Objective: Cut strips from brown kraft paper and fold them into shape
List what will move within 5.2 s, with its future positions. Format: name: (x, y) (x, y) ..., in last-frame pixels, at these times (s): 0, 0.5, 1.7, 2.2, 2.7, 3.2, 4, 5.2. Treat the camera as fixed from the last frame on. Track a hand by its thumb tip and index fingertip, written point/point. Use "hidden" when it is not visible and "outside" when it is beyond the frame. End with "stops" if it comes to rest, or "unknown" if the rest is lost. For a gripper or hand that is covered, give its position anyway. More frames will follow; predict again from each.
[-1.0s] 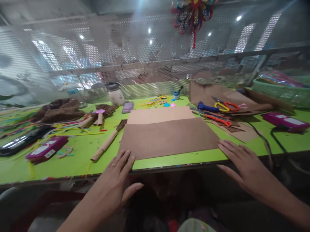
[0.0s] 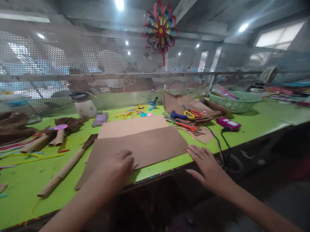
red utility knife: (183, 125) (183, 125) (202, 145) (206, 148) (204, 148) (205, 149) (203, 150) (192, 156)
left hand: (137, 164)/(134, 168) (170, 155)/(174, 149) (169, 151)/(170, 144) (172, 153)/(175, 149) (172, 153)/(175, 148) (172, 154)/(176, 150) (173, 154)/(176, 150) (171, 151)/(175, 149)
right hand: (189, 169)/(186, 151) (193, 141)/(188, 136) (209, 145)/(200, 144) (213, 150)/(202, 147) (210, 150)/(200, 147) (211, 151)/(201, 149) (205, 153)/(196, 151) (196, 160)/(188, 156)

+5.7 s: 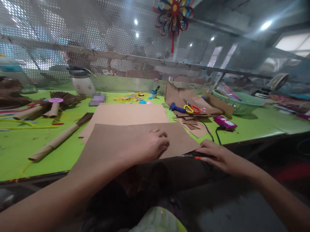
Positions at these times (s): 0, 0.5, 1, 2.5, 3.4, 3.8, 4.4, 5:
large brown kraft paper sheet: (135, 143) (135, 142) (136, 143) (142, 145) (145, 144) stops
red utility knife: (198, 155) (191, 157) (188, 160) (160, 167) (153, 170) (146, 172) (139, 175) (130, 177)
left hand: (170, 147)/(167, 151) (158, 152)/(163, 148) (158, 152)/(163, 147) (151, 152)/(156, 150) (119, 162)/(128, 160) stops
right hand: (203, 160)/(194, 156) (198, 162)/(188, 156) (198, 166)/(187, 158) (168, 174)/(160, 165) (160, 176)/(152, 168) (153, 179)/(145, 171) (144, 181)/(137, 173) (136, 184)/(130, 175)

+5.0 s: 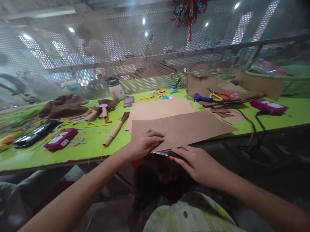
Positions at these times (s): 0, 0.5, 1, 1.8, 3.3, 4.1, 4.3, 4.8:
large brown kraft paper sheet: (177, 130) (175, 131) (174, 130) (170, 133) (168, 132) (168, 127) (169, 123) (168, 124)
red utility knife: (170, 155) (168, 156) (166, 155) (159, 158) (140, 162) (179, 102) (170, 103) (176, 99)
left hand: (159, 144)/(166, 142) (157, 142)/(162, 142) (155, 142)/(160, 142) (154, 142)/(160, 141) (154, 142)/(160, 141) (155, 148)/(160, 137) (154, 144)/(160, 136) (151, 136)/(156, 130)
right hand: (177, 159)/(170, 154) (178, 160)/(170, 154) (179, 161)/(171, 154) (177, 162)/(169, 154) (157, 165)/(152, 158) (184, 106)/(180, 104) (175, 106)/(174, 101) (191, 134)/(186, 123)

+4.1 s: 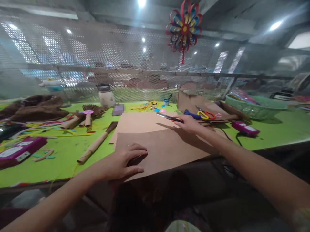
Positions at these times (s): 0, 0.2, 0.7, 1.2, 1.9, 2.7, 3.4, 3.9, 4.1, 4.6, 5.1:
large brown kraft paper sheet: (160, 150) (161, 145) (158, 146) (172, 147) stops
red utility knife: (171, 119) (162, 118) (170, 119) stops
brown kraft paper strip: hidden hidden hidden (171, 143) (164, 145) (155, 133) (155, 130) (153, 129) (152, 136) (153, 137) (155, 141)
left hand: (142, 169)/(150, 155) (142, 164)/(150, 153) (140, 152)/(145, 146) (151, 136)/(151, 135) (149, 125)/(152, 121) unknown
right hand: (175, 122)/(172, 119) (167, 121)/(166, 116) (181, 153)/(177, 140) (187, 138)/(190, 140) (178, 161)/(170, 144) (165, 134)/(164, 142) (158, 119)/(161, 120) (157, 123)/(161, 110) (156, 127)/(158, 116) (160, 116)/(158, 120) (160, 114)/(162, 116)

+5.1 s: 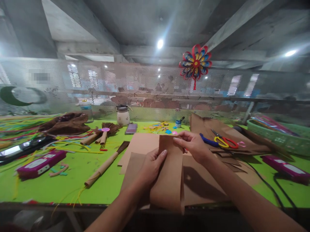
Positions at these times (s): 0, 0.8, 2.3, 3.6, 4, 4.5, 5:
brown kraft paper strip: (169, 171) (169, 182) (171, 180) (171, 172) stops
left hand: (171, 151)/(174, 148) (177, 164)/(178, 167) outside/(171, 208) (183, 224)/(176, 192) outside/(179, 196) outside/(182, 198) outside/(177, 199)
right hand: (175, 139)/(176, 141) (175, 154)/(180, 159) (175, 157)/(177, 160) (171, 151)/(172, 152) stops

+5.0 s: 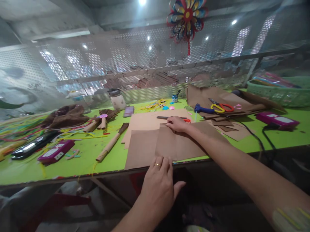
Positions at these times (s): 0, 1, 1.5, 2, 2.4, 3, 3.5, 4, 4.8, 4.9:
brown kraft paper strip: (167, 142) (166, 142) (166, 140) (162, 140) (154, 131) (155, 142) (160, 110) (152, 129) (157, 117) (157, 117)
left hand: (183, 184)/(172, 160) (180, 186)/(172, 160) (170, 160)/(167, 152) unknown
right hand: (167, 125)/(168, 126) (166, 124)/(168, 126) (165, 121)/(170, 125) (166, 115)/(169, 121) (165, 120)/(159, 110) (168, 125)/(165, 126) (177, 124)/(169, 126) (166, 145)/(161, 148) (164, 118)/(164, 120) (164, 118)/(165, 120)

